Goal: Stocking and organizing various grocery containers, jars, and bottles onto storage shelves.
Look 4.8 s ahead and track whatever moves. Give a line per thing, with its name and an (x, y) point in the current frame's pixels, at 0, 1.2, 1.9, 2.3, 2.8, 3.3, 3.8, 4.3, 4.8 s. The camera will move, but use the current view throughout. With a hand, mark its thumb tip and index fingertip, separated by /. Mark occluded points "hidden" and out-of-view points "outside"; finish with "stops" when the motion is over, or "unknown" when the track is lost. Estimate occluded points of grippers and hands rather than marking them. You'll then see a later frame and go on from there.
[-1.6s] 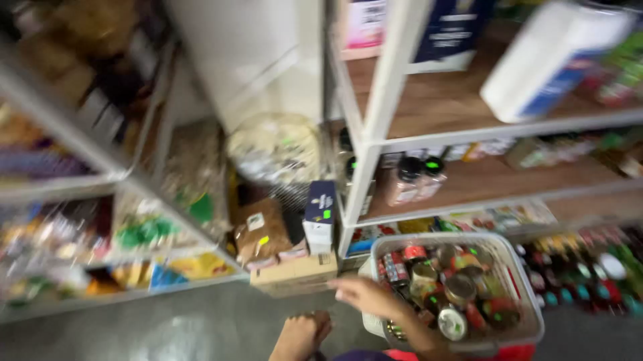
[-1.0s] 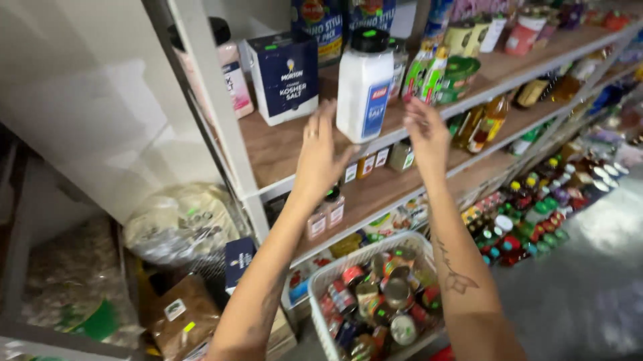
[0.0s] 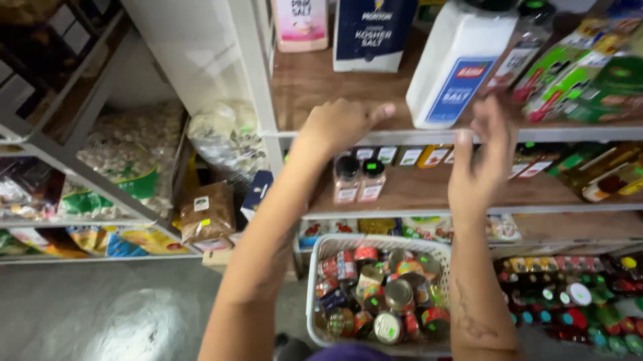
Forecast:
pink salt jar with black lid: (301, 20) (301, 20) (301, 20) (301, 20) outside (288, 5) hidden hidden hidden
left hand: (391, 114)/(361, 117) (356, 294)/(350, 303) (172, 109)/(191, 122) (198, 42)/(213, 59) (287, 12)/outside (279, 36)/outside (210, 260)/(231, 257) (187, 266)/(202, 260) (190, 223)/(192, 221)
right hand: (459, 128)/(492, 104) outside/(412, 333) (311, 116)/(303, 92) (284, 81)/(287, 79) (288, 19)/outside (296, 32)/(299, 25) (198, 314)/(191, 293) (208, 272)/(212, 253) (214, 212)/(239, 205)

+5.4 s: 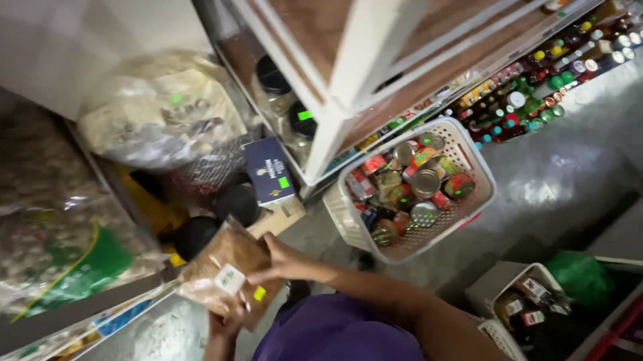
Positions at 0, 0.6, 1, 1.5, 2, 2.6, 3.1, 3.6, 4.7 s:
pink salt jar with black lid: (198, 239) (198, 239) (198, 239) (198, 239) (211, 246) (216, 241) (204, 243) (178, 248) outside
clear bag of brown powder: (231, 278) (406, 211) (395, 210) (389, 200) stops
left hand: (235, 307)/(225, 290) (394, 225)/(391, 217) (401, 213)/(402, 213) (234, 264)/(238, 263) (186, 302)/(215, 276) (218, 297)/(218, 282) unknown
right hand: (251, 279)/(258, 243) (427, 212)/(423, 203) (409, 213)/(408, 202) (341, 252)/(330, 237) (209, 282)/(196, 266) (213, 265)/(198, 249) unknown

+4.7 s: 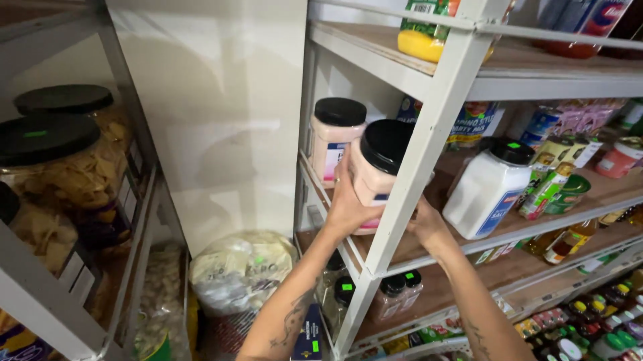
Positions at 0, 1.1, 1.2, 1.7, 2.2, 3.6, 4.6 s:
pink salt jar with black lid: (380, 175) (365, 169) (363, 169) (374, 175) (394, 169) (452, 164) (452, 164)
left hand: (393, 207)/(343, 145) (362, 210)/(331, 185) (360, 210)/(330, 185) (345, 162)/(329, 136) (381, 193)/(337, 144) (268, 269)/(278, 291) outside
right hand: (396, 220)/(403, 193) (377, 206)/(376, 191) (376, 207)/(374, 190) (397, 149)/(400, 145) (390, 160)/(381, 135) (425, 316)/(416, 305) outside/(243, 356)

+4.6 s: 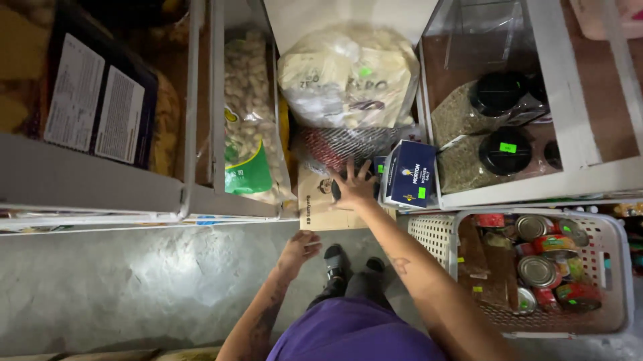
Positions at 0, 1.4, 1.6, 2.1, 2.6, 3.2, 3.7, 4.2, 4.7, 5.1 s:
pink salt jar with black lid: (354, 188) hidden outside hidden hidden outside outside outside outside outside

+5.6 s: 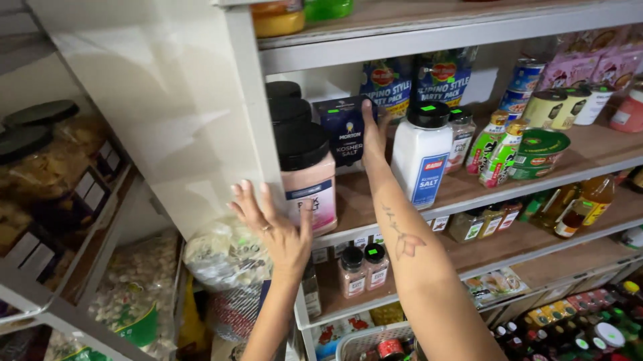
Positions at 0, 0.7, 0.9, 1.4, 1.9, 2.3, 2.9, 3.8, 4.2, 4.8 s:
navy Morton kosher salt box: (240, 314) (240, 314) (240, 314) (240, 314) (253, 304) (239, 313) (290, 278) (442, 175) (403, 167) (394, 168)
left hand: (302, 200)/(249, 185) (309, 195)/(267, 185) (306, 199)/(266, 186) (215, 288)/(180, 278) (281, 329)/(246, 318) (256, 335)/(224, 336) unknown
right hand: (365, 102)/(383, 99) (360, 131)/(380, 114) (407, 172)/(470, 146) (421, 181)/(463, 146) (342, 271)/(349, 252) (409, 211)/(449, 195) (435, 199)/(483, 158) (426, 211)/(466, 157) (399, 190)/(433, 142) (394, 192)/(419, 155)

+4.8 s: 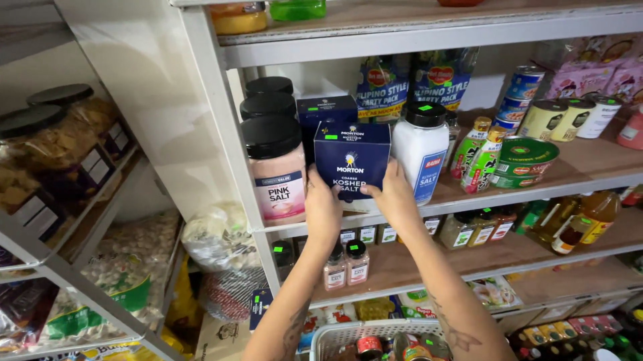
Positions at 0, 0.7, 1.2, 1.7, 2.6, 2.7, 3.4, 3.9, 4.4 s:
navy Morton kosher salt box: (352, 162) (338, 151) (338, 151) (338, 152) (339, 149) (338, 149) (340, 149) (334, 165) (334, 165)
left hand: (338, 188)/(311, 164) (360, 193)/(324, 174) (360, 192)/(322, 173) (361, 193)/(321, 175) (358, 188)/(318, 175) (359, 189)/(319, 175) (362, 187)/(320, 176) (342, 206)/(339, 192) (220, 340)/(227, 350)
right hand: (362, 187)/(387, 154) (350, 172)/(370, 151) (350, 172)/(369, 151) (350, 172)/(368, 148) (341, 147)/(339, 134) (341, 147)/(339, 138) (342, 148)/(340, 137) (359, 197)/(363, 190) (249, 346)/(240, 328)

